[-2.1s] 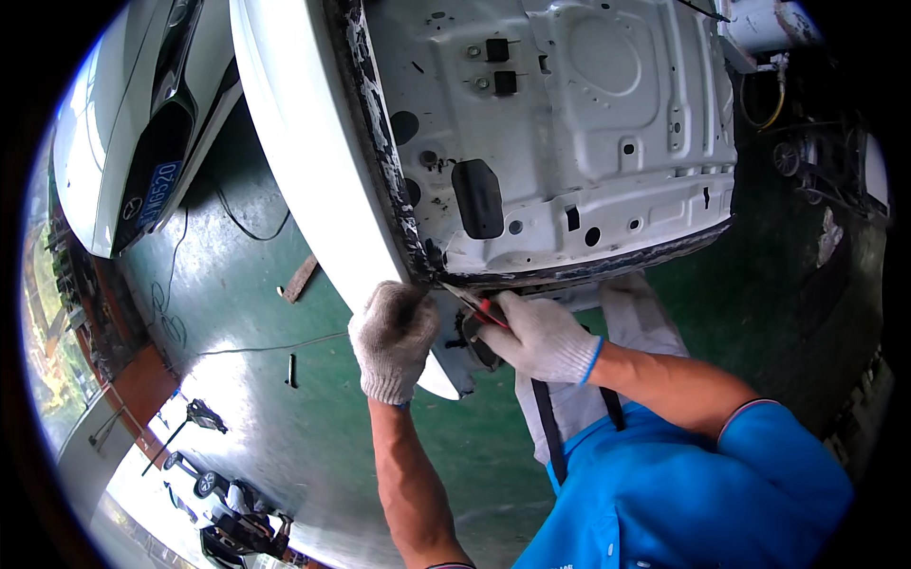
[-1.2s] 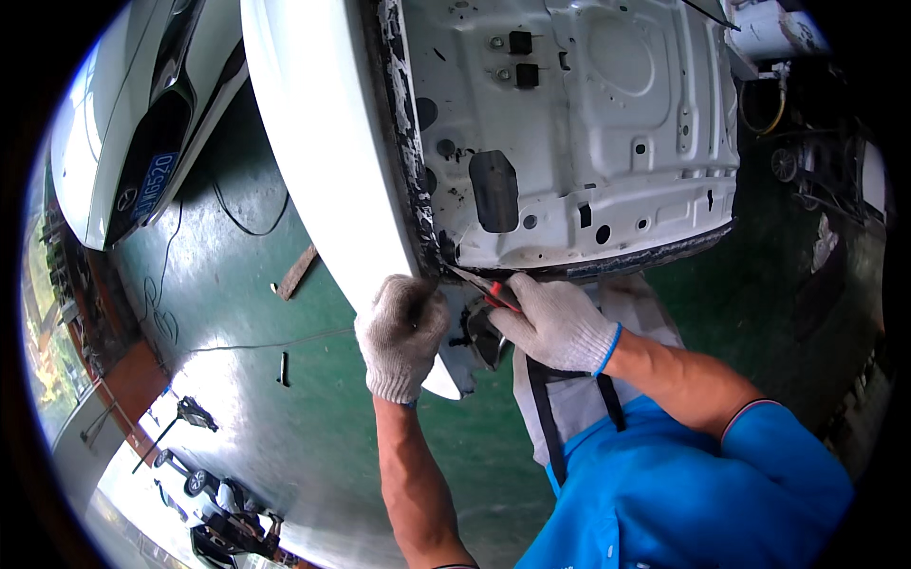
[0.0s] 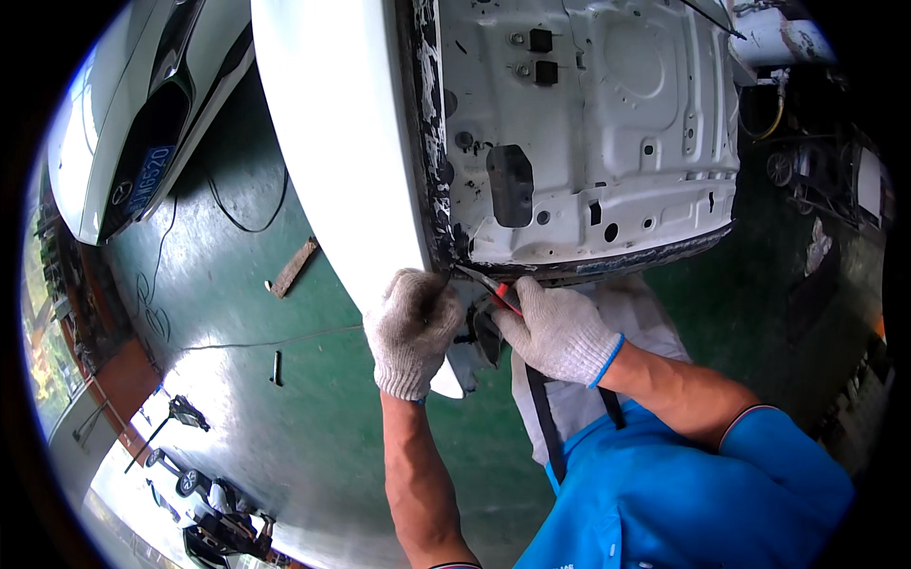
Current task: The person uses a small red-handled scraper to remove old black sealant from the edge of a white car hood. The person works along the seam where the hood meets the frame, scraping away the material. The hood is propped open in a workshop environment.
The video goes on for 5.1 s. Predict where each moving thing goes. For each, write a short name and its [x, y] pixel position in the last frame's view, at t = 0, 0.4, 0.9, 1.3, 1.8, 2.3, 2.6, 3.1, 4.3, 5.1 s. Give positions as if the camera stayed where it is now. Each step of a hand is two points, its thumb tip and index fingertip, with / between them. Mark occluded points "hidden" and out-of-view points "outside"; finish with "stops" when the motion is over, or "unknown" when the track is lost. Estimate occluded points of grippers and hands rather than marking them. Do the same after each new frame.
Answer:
small red-handled scraper tool: [500, 290] [502, 278] [499, 287] [506, 289] [525, 273] [541, 267] [518, 235] [557, 263] hidden [534, 261]
left hand: [447, 289]/[435, 289] [445, 289]/[436, 289] [446, 291]/[436, 292] [443, 292]/[435, 290] [469, 408]/[459, 400] [534, 375]/[519, 359] [597, 283]/[533, 249] [610, 300]/[558, 275] [575, 313]/[537, 282] [574, 307]/[537, 277]
right hand: [501, 316]/[524, 296] [503, 306]/[525, 287] [498, 309]/[523, 293] [508, 317]/[529, 300] [520, 300]/[540, 278] [542, 291]/[556, 259] [583, 257]/[578, 225] [602, 282]/[602, 250] [561, 296]/[565, 270] [554, 296]/[554, 267]

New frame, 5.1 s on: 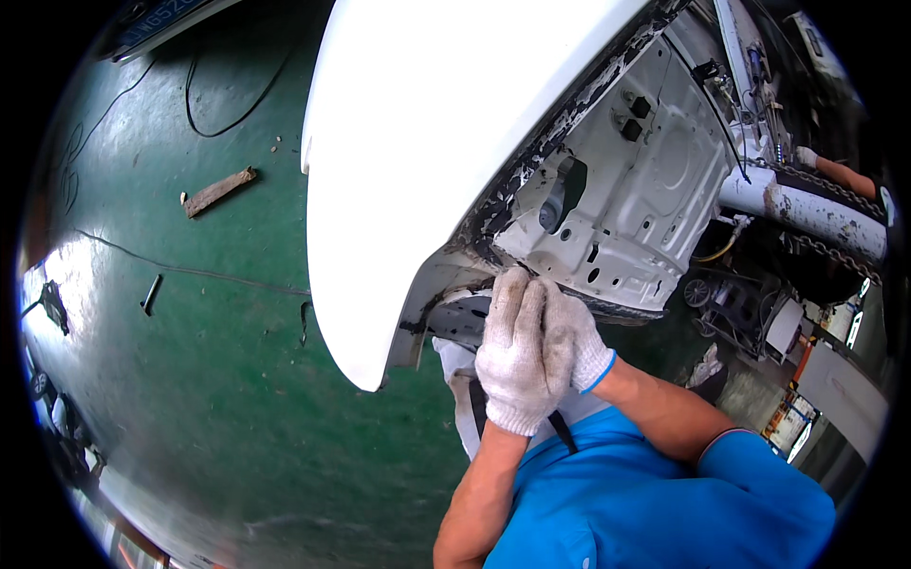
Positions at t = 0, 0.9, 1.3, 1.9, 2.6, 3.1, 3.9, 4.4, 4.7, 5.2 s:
small red-handled scraper tool: [524, 272] [531, 275] [524, 266] [539, 306] [531, 247] [539, 255] [535, 248] [532, 241] [531, 241] [539, 257]
left hand: [562, 322]/[536, 284] [567, 320]/[535, 282] [552, 312]/[529, 273] [601, 352]/[580, 318] [620, 290]/[569, 251] [618, 299]/[567, 260] [617, 288]/[565, 252] [625, 282]/[565, 245] [625, 271]/[563, 239] [623, 298]/[567, 262]
right hand: [519, 312]/[527, 286] [525, 309]/[533, 285] [522, 306]/[533, 284] [541, 346]/[536, 313] [573, 282]/[570, 258] [585, 289]/[589, 257] [589, 277]/[592, 244] [585, 265]/[591, 237] [583, 261]/[590, 234] [596, 272]/[603, 249]

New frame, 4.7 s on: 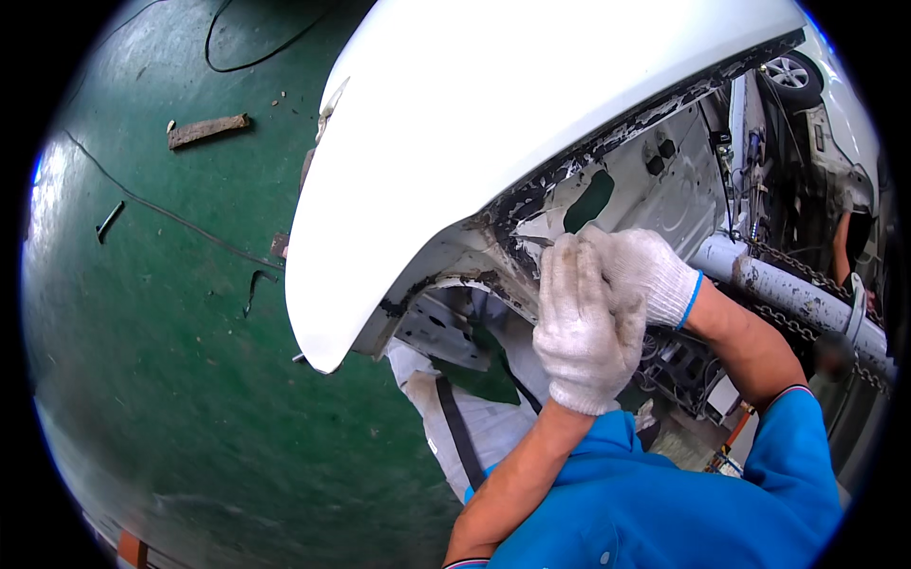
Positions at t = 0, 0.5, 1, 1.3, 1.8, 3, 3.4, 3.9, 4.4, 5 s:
small red-handled scraper tool: [542, 242] [546, 260] [538, 235] [555, 255] [533, 227] [544, 236] [539, 237] [537, 236] [537, 232] [557, 256]
left hand: [633, 286]/[583, 243] [627, 311]/[578, 267] [632, 280]/[573, 238] [645, 295]/[589, 252] [625, 271]/[570, 229] [625, 289]/[574, 240] [613, 290]/[570, 244] [612, 295]/[571, 251] [597, 282]/[574, 244] [555, 288]/[537, 263]
right hand: [584, 274]/[594, 251] [594, 288]/[603, 268] [601, 263]/[603, 238] [607, 271]/[616, 246] [592, 251]/[602, 229] [593, 263]/[605, 238] [590, 270]/[604, 245] [585, 275]/[601, 250] [581, 265]/[592, 241] [571, 274]/[583, 253]

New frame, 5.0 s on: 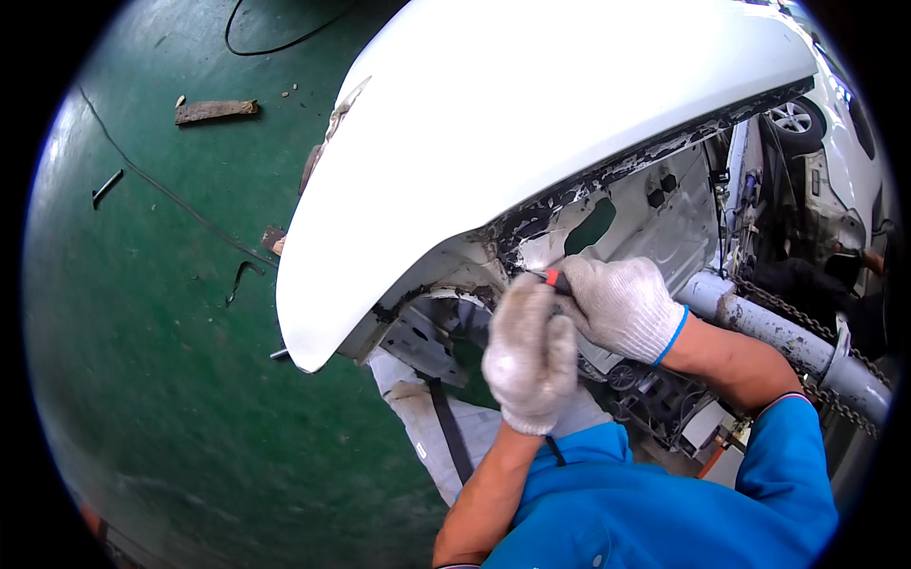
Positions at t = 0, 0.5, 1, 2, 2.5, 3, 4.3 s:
small red-handled scraper tool: [552, 277] [539, 282] [588, 289] [519, 263] hidden hidden hidden
left hand: [549, 308]/[535, 281] [498, 247]/[468, 264] [504, 281]/[494, 287] [600, 317]/[574, 273] [606, 329]/[576, 285] [600, 322]/[578, 275] [603, 326]/[577, 277]
right hand: [564, 295]/[577, 276] [569, 296]/[572, 280] [591, 308]/[610, 293] [565, 317]/[562, 288] [571, 321]/[577, 296] [568, 319]/[580, 292] [568, 313]/[581, 291]

